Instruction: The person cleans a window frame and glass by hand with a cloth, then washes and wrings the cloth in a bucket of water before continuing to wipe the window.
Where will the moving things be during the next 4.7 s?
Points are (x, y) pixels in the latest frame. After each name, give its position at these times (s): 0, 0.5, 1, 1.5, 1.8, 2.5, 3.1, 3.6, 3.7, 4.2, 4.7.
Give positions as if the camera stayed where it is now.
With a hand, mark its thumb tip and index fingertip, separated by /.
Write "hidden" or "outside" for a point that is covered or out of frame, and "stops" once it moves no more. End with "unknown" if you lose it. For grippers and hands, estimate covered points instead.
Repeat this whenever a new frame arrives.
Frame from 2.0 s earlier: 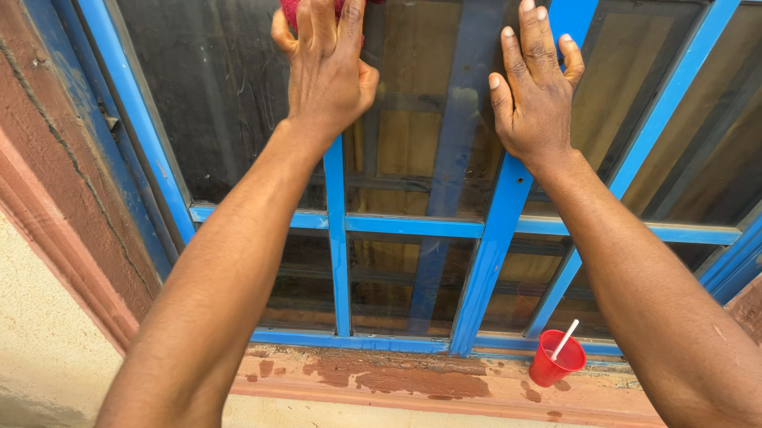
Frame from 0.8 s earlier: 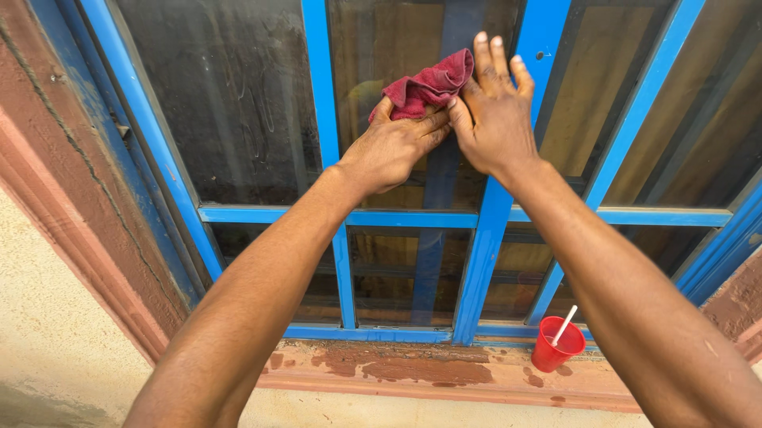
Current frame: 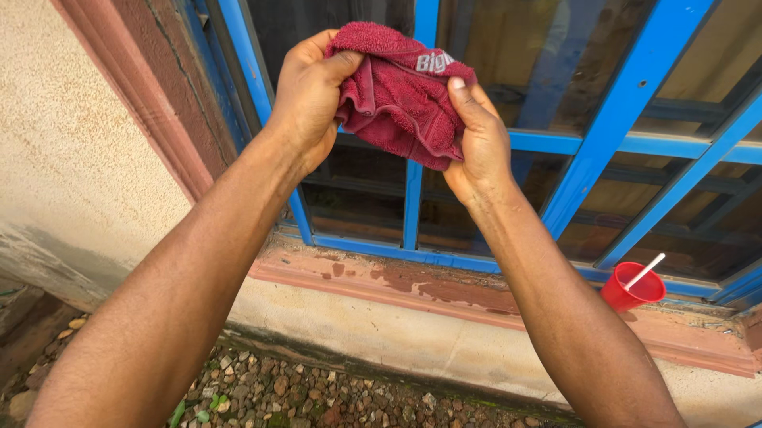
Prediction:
dark red cloth: (402, 95) (326, 225) (263, 351) outside outside outside outside outside outside outside outside
left hand: (359, 43)/(376, 37) (277, 202)/(298, 195) (220, 361)/(239, 353) outside outside outside outside outside outside outside outside
right hand: (460, 77)/(439, 60) (372, 191)/(351, 186) (296, 344)/(285, 322) outside outside outside outside outside outside outside outside

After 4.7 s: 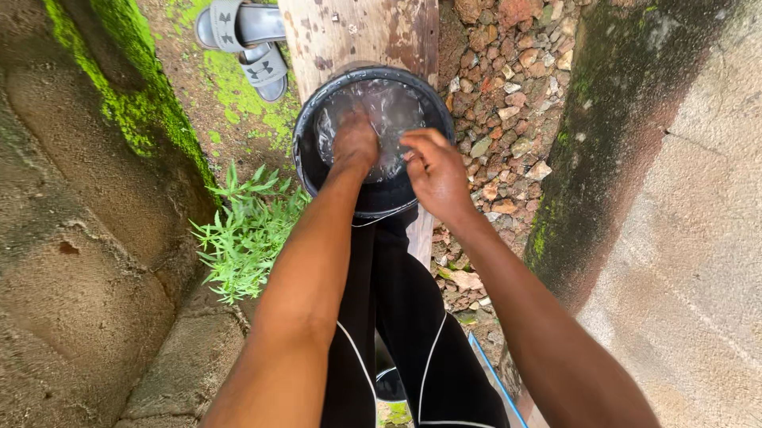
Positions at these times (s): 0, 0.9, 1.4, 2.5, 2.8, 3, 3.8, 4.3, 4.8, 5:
dark red cloth: (361, 105) (400, 146) (407, 145) (411, 173) (400, 160) (416, 173) (407, 172) (426, 188) (421, 190) (421, 195)
left hand: (366, 127)/(358, 112) (396, 165)/(404, 144) (404, 170)/(398, 143) (412, 153)/(414, 145) (405, 144)/(407, 136) (394, 163)/(410, 141) (395, 174)/(398, 161) (405, 187)/(426, 156) (412, 178)/(414, 169) (413, 183)/(422, 172)
right hand: (414, 160)/(399, 143) (448, 146)/(432, 141) (441, 149)/(429, 140) (405, 187)/(396, 176) (390, 185)/(394, 174) (405, 182)/(405, 182) (400, 193)/(407, 182) (412, 192)/(412, 194) (414, 214)/(407, 204) (414, 219)/(408, 211)

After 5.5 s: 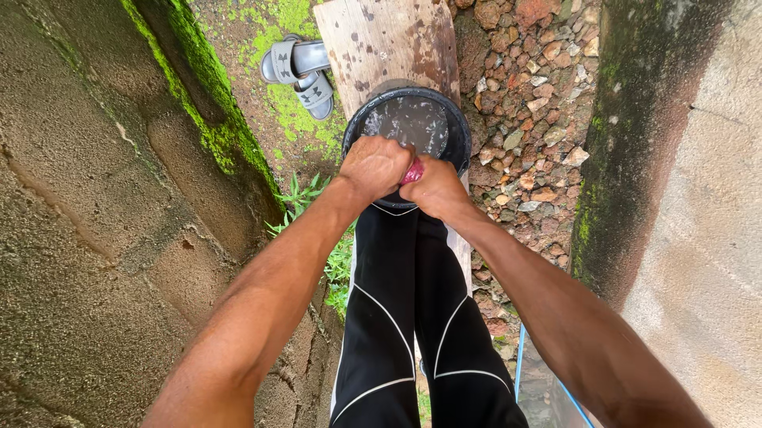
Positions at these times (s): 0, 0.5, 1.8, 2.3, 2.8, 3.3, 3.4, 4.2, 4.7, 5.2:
dark red cloth: (412, 172) (410, 175) (415, 174) (423, 190) (451, 188) (434, 199) (438, 210) (432, 204) (423, 214) (412, 238)
left hand: (398, 171)/(398, 163) (397, 183)/(396, 173) (401, 168)/(406, 167) (391, 165)/(394, 179) (383, 171)/(386, 176) (371, 231)/(377, 197) (358, 228)/(377, 201) (360, 227)/(347, 207) (350, 235)/(345, 208) (335, 252)/(327, 248)
right hand: (404, 192)/(406, 177) (409, 186)/(421, 170) (392, 210)/(430, 179) (453, 207)/(471, 207) (537, 205)/(550, 212) (525, 222)/(535, 208) (532, 228)/(527, 199) (504, 219)/(512, 194) (494, 240)/(500, 207) (492, 244)/(495, 238)

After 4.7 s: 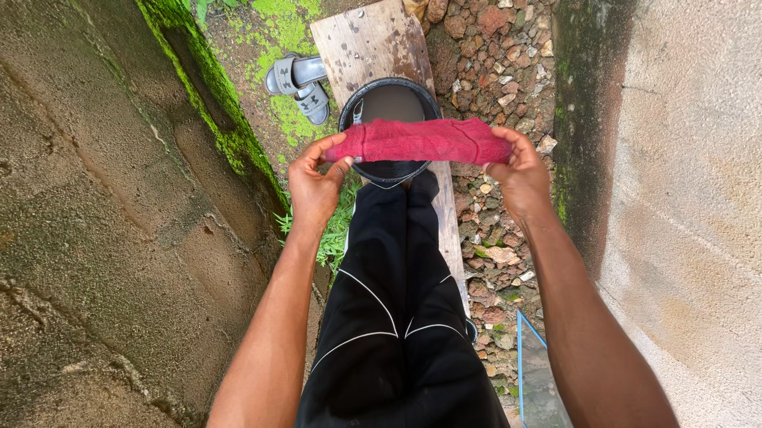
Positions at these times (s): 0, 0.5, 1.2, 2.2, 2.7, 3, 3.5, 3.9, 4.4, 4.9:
dark red cloth: (417, 141) (407, 164) (414, 137) (517, 182) (657, 168) (736, 147) hidden hidden hidden hidden
left hand: (351, 162)/(345, 136) (337, 176)/(329, 171) (410, 152)/(401, 140) (500, 187)/(508, 137) (663, 153)/(675, 118) (750, 122)/(747, 111) unknown
right hand: (485, 166)/(491, 134) (484, 171)/(486, 164) (413, 173)/(406, 148) (537, 212)/(533, 187) (661, 216)/(663, 184) outside unknown

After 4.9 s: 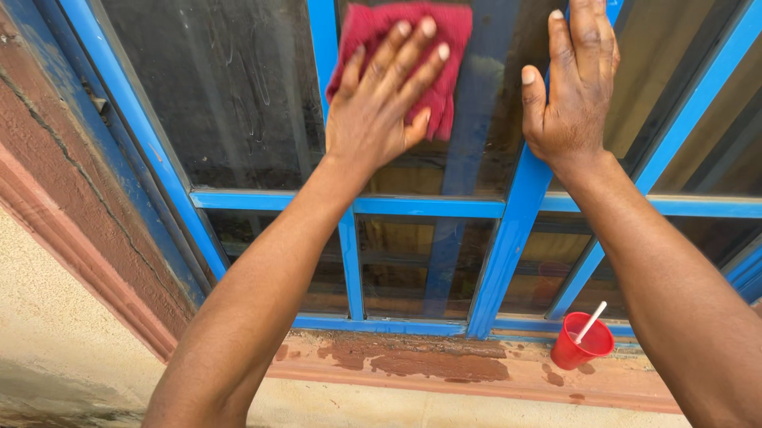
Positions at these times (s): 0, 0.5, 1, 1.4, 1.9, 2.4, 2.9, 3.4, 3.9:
dark red cloth: (400, 69) (474, 126) (449, 67) (427, 78) (452, 33) outside (315, 75) outside (414, 199)
left hand: (424, 98)/(429, 36) (494, 157)/(516, 103) (472, 101)/(477, 36) (383, 83)/(381, 43) (358, 115)/(361, 63) (358, 107)/(353, 72) (203, 12)/(220, 3) (255, 15)/outside (336, 64)/(345, 21)
right hand: (531, 70)/(555, 17) (532, 71)/(542, 33) (482, 101)/(481, 52) (411, 107)/(436, 45) (436, 89)/(452, 22) outside (329, 118)/(294, 101) (352, 43)/(315, 22) (437, 225)/(404, 214)

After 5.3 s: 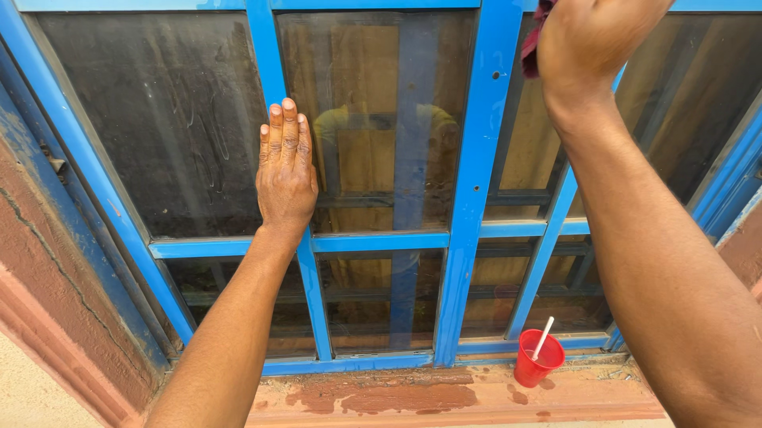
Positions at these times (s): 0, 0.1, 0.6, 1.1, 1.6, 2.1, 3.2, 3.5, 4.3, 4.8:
dark red cloth: (494, 24) (508, 0) (470, 202) (501, 11) outside (389, 26) (458, 24) (343, 163) (364, 147) (360, 160)
left hand: (295, 150)/(304, 114) (294, 149)/(304, 115) (304, 90)/(295, 39) (306, 91)/(295, 41) (303, 94)/(288, 41) (296, 89)/(282, 45) (290, 95)/(272, 43) (273, 91)/(276, 48) (275, 91)/(280, 47) (275, 98)/(277, 45)

